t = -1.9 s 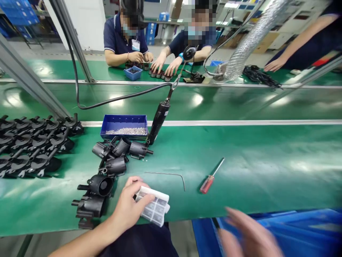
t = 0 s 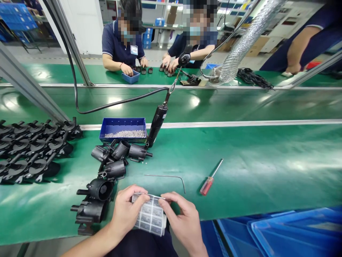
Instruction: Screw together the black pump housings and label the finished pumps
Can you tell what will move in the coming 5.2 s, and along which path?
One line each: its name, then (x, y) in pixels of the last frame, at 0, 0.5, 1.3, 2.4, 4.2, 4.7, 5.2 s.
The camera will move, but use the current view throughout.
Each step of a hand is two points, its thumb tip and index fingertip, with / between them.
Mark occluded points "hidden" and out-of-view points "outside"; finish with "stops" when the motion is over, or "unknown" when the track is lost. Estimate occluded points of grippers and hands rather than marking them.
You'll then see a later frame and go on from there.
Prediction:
sheet of labels: (150, 215) (151, 216) (149, 214) (150, 210) (144, 193) (140, 191) (136, 189)
black pump housing: (137, 152) (137, 152) (137, 152) (137, 152) (132, 157) (152, 181) (173, 208)
left hand: (146, 194)/(147, 196) (147, 197)/(149, 202) (148, 194)/(147, 193) (143, 187)/(144, 191) (161, 214)/(161, 213) unknown
right hand: (161, 200)/(160, 201) (162, 200)/(161, 204) (162, 204)/(157, 197) (161, 195)/(166, 181) (135, 151)/(130, 148) unknown

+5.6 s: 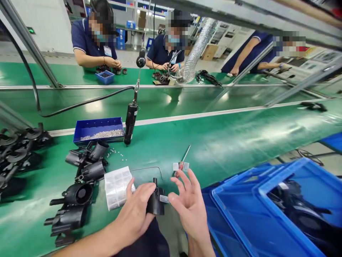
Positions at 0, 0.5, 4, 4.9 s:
black pump housing: (68, 219) (68, 219) (128, 203) (128, 200)
small silver label: (164, 199) (160, 207) hidden hidden
small silver label: (176, 166) (171, 174) (176, 206) (132, 208)
small silver label: (185, 166) (179, 173) (192, 180) (145, 167)
left hand: (152, 207)/(154, 187) (150, 204)/(156, 187) (130, 203)/(128, 187) (134, 204)/(128, 187)
right hand: (172, 191)/(187, 170) (167, 198)/(181, 176) (175, 205)/(186, 181) (135, 198)/(148, 170)

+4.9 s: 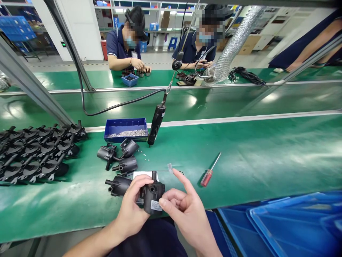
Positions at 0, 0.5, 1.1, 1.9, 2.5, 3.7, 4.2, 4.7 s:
black pump housing: (153, 197) (153, 197) (154, 201) (142, 209) (144, 204) (156, 199) stops
small silver label: (170, 168) (178, 171) (188, 178) (189, 186) (180, 181) (170, 173) (172, 173) (173, 173)
left hand: (158, 202)/(154, 184) (158, 201)/(154, 185) (158, 205)/(153, 187) (139, 232)/(141, 187) (139, 226)/(141, 183) (163, 208)/(155, 188) stops
right hand: (161, 196)/(172, 171) (161, 200)/(178, 176) (171, 203)/(186, 181) (172, 199)/(188, 193) (169, 198)/(183, 183) (166, 198)/(172, 175) stops

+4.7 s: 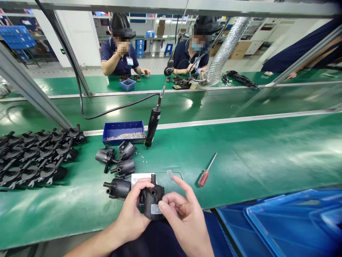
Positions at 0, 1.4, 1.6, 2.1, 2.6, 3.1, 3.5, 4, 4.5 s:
black pump housing: (153, 201) (166, 193) (341, 237) hidden hidden hidden hidden hidden hidden
black pump housing: (119, 188) (119, 188) (117, 190) (111, 194) (104, 199) (149, 196) (154, 196) (152, 197) (150, 198)
small silver label: (170, 174) hidden hidden hidden (172, 196) (154, 205) (154, 203) (153, 203) (151, 203)
right hand: (161, 199)/(172, 177) (159, 204)/(182, 173) (301, 223)/outside unknown

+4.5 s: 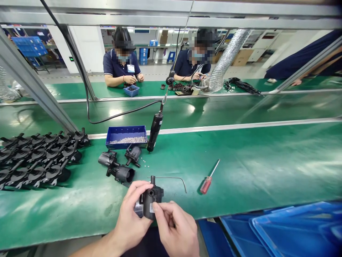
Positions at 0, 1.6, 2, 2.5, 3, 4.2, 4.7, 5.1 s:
sheet of labels: (139, 206) (159, 197) (154, 204) (157, 206) (158, 208) (159, 208) (156, 211) (156, 215)
small silver label: hidden hidden hidden hidden hidden hidden (162, 172) (175, 173)
small silver label: hidden hidden hidden hidden hidden hidden (177, 170) (186, 177)
left hand: (154, 204)/(154, 188) (149, 198)/(154, 184) (153, 209)/(152, 189) (150, 191)/(151, 187) (148, 190)/(149, 191) (146, 187)/(145, 195) (149, 199)/(151, 190) (127, 177)/(110, 163)
right hand: (156, 206)/(155, 214) (257, 226)/(247, 219) (158, 200)/(157, 193) (164, 198)/(160, 201) (165, 197)/(163, 197) (164, 203)/(172, 190) (166, 200)/(179, 175) (175, 200)/(188, 182)

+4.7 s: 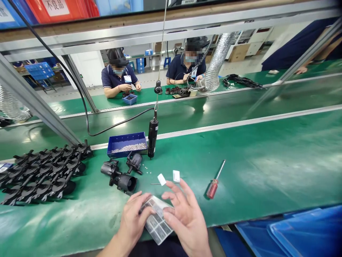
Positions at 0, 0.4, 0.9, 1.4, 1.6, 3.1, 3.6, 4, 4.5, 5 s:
black pump housing: (126, 183) (124, 185) (141, 197) (147, 201) (147, 201) hidden hidden hidden hidden hidden
black pump housing: (110, 168) (110, 168) (110, 168) (110, 168) (110, 168) hidden hidden hidden (149, 195) (150, 194)
small silver label: (159, 211) (163, 208) (155, 209) (151, 208) (151, 208) hidden hidden hidden hidden hidden
small silver label: (162, 179) (175, 179) (162, 170) (163, 168) (164, 168) hidden hidden hidden (157, 206) (153, 203)
small silver label: (176, 176) (187, 183) (173, 167) (170, 167) (171, 166) hidden hidden hidden (166, 174) (164, 172)
left hand: (153, 209)/(154, 199) (130, 186)/(112, 173) (137, 205)/(126, 192) (142, 208)/(136, 193) (143, 210)/(137, 194) unknown
right hand: (168, 208)/(179, 181) (177, 208)/(189, 188) (164, 198)/(174, 172) (159, 200)/(171, 172) (158, 198)/(171, 172) unknown

